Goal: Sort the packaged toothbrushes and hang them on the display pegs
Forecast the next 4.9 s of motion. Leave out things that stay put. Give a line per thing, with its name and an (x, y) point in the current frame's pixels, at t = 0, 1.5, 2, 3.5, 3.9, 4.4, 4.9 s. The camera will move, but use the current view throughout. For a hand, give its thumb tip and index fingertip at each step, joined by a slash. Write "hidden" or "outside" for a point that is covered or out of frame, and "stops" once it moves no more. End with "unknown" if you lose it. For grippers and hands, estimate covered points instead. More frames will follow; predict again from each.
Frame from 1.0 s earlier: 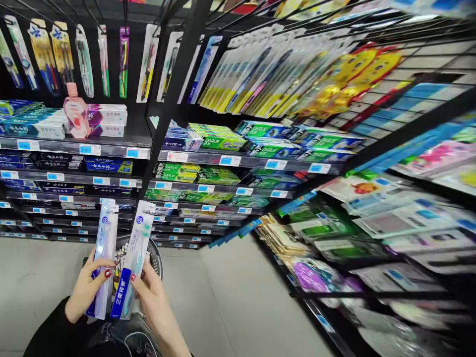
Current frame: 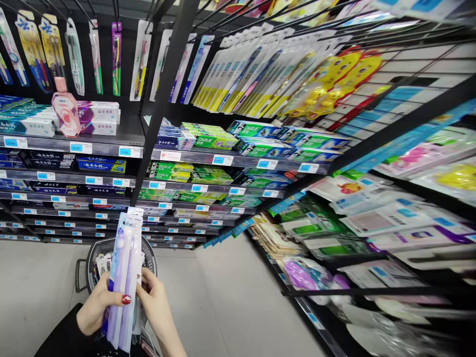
bunch of packaged toothbrushes: (125, 281) (114, 300) (122, 303) (128, 300) (129, 301) (126, 296) (131, 277)
packaged green toothbrush: hidden hidden hidden hidden (124, 266) (118, 283) (121, 274)
packaged light blue toothbrush: hidden (109, 303) (117, 306) (128, 303) (131, 304) (157, 296) (149, 266)
left hand: (127, 297)/(126, 279) (108, 306)/(111, 291) (121, 320)/(130, 295) (126, 304)/(131, 320) (130, 305)/(136, 320) (125, 301)/(128, 276) (129, 293)/(120, 269)
right hand: (130, 277)/(127, 271) (140, 285)/(137, 281) (139, 290)/(137, 279) (146, 287)/(142, 273) (140, 291)/(140, 300) (168, 282)/(163, 288) (132, 296)/(143, 273)

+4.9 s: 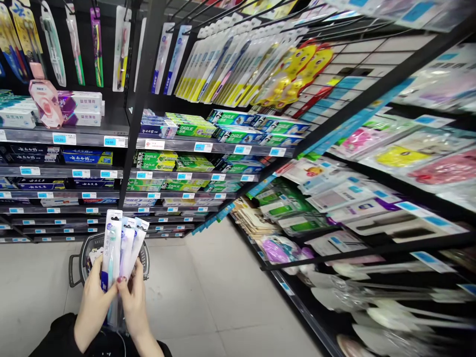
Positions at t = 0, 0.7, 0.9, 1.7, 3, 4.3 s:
bunch of packaged toothbrushes: (120, 260) (114, 273) (117, 270) (100, 258) (109, 274) (107, 274)
packaged green toothbrush: (111, 258) (109, 276) (112, 271) (97, 258) (121, 264) (148, 262)
left hand: (119, 274)/(110, 254) (113, 269)/(118, 257) (115, 270)/(115, 251) (92, 252)/(110, 248) (106, 266)/(106, 260) (105, 252)/(113, 248)
right hand: (122, 275)/(132, 255) (119, 269)/(128, 249) (122, 274)/(130, 253) (105, 295)/(106, 252) (121, 266)/(119, 267) (156, 246)/(138, 249)

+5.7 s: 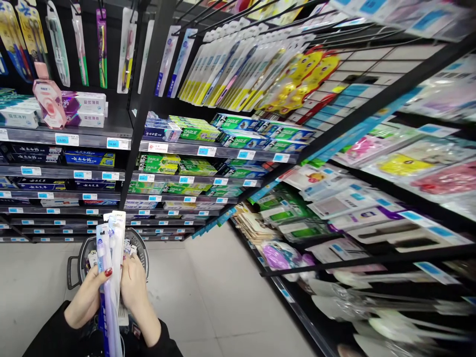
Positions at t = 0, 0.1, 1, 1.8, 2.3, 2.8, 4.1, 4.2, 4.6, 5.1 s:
bunch of packaged toothbrushes: (111, 281) (112, 280) (101, 265) (105, 276) (102, 272) (107, 272) (107, 272) (104, 273) (105, 278) (104, 279)
packaged light blue toothbrush: hidden hidden hidden (102, 277) (98, 274) (106, 274) (133, 279) (146, 284) (157, 279) (135, 273)
packaged purple toothbrush: (112, 286) (114, 285) (104, 259) (138, 265) (139, 264) hidden hidden hidden hidden hidden
left hand: (111, 267)/(115, 258) (111, 266)/(116, 258) (100, 264)/(108, 252) (108, 270)/(112, 253) (102, 262)/(106, 247) (112, 270)/(114, 253) (116, 275)/(121, 264) (115, 274)/(119, 263) (116, 274)/(103, 245) (109, 273)/(107, 265)
right hand: (126, 255)/(115, 266) (131, 257)/(123, 261) (108, 291)/(111, 259) (139, 264)/(133, 255) (138, 264)/(133, 255) (124, 269)/(114, 260) (139, 262)/(139, 254) (147, 259)/(143, 251) (158, 250)/(143, 249) (140, 255)/(128, 256)

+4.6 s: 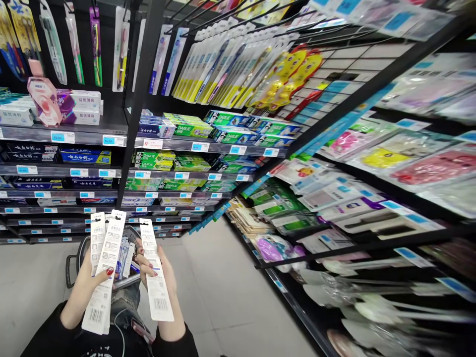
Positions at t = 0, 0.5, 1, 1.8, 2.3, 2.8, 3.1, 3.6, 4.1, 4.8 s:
bunch of packaged toothbrushes: (104, 271) (103, 272) (110, 275) (106, 271) (93, 268) (94, 270) (95, 272) (102, 272) (99, 268) (98, 273)
packaged green toothbrush: hidden hidden hidden (111, 267) (145, 258) (139, 249) (131, 248) (116, 257) hidden hidden
packaged light blue toothbrush: (155, 270) (133, 265) hidden hidden hidden hidden hidden hidden hidden hidden
left hand: (114, 266)/(101, 240) (107, 266)/(106, 259) (115, 269)/(107, 245) (112, 262)/(112, 247) (101, 252)/(95, 239) (103, 254)/(101, 244) (101, 257)/(101, 243) (107, 258)/(107, 243) (105, 254)/(103, 242) (103, 256)/(107, 243)
right hand: (155, 243)/(140, 242) (137, 247)/(126, 249) (120, 253)/(114, 254) (113, 267)/(117, 275) (145, 254)/(140, 250) (141, 254)/(149, 247) (130, 258)/(136, 240) (121, 262)/(119, 248) (103, 290)/(112, 273) (111, 266)/(111, 262)

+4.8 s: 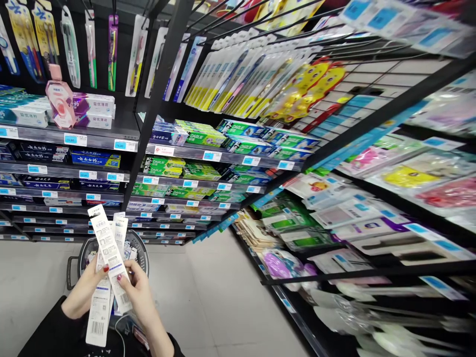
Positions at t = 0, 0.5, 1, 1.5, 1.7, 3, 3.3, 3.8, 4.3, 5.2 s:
bunch of packaged toothbrushes: (104, 280) (99, 276) (103, 280) (109, 277) (112, 277) (107, 283) (106, 279) (109, 277) (106, 277) (116, 285)
packaged purple toothbrush: (110, 258) (151, 252) (161, 253) (135, 259) (133, 258) hidden hidden hidden hidden hidden
left hand: (110, 263)/(114, 248) (108, 260)/(103, 242) (112, 265)/(106, 247) (114, 268)/(108, 249) (115, 272)/(112, 252) (95, 259)/(106, 255) (89, 258)/(104, 249) (102, 258)/(111, 254) (107, 268)/(111, 263) (118, 277)/(125, 266)
right hand: (118, 273)/(118, 270) (149, 259)/(150, 254) (168, 255)/(158, 254) (132, 272)/(137, 256) (132, 273)/(131, 256) (105, 299)/(111, 269) (103, 293)/(111, 264) (112, 279)/(115, 281) (154, 257)/(157, 257) (133, 272)/(128, 258)

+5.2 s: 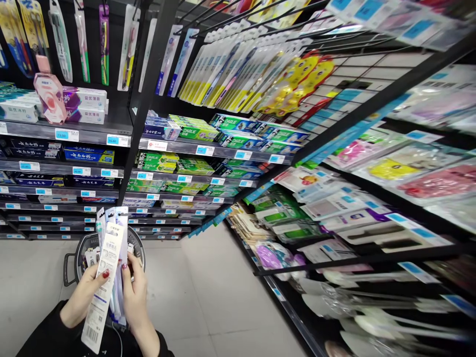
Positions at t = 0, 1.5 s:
left hand: (111, 270)/(117, 259) (119, 286)/(123, 270)
right hand: (125, 265)/(121, 252) (138, 247)/(142, 241)

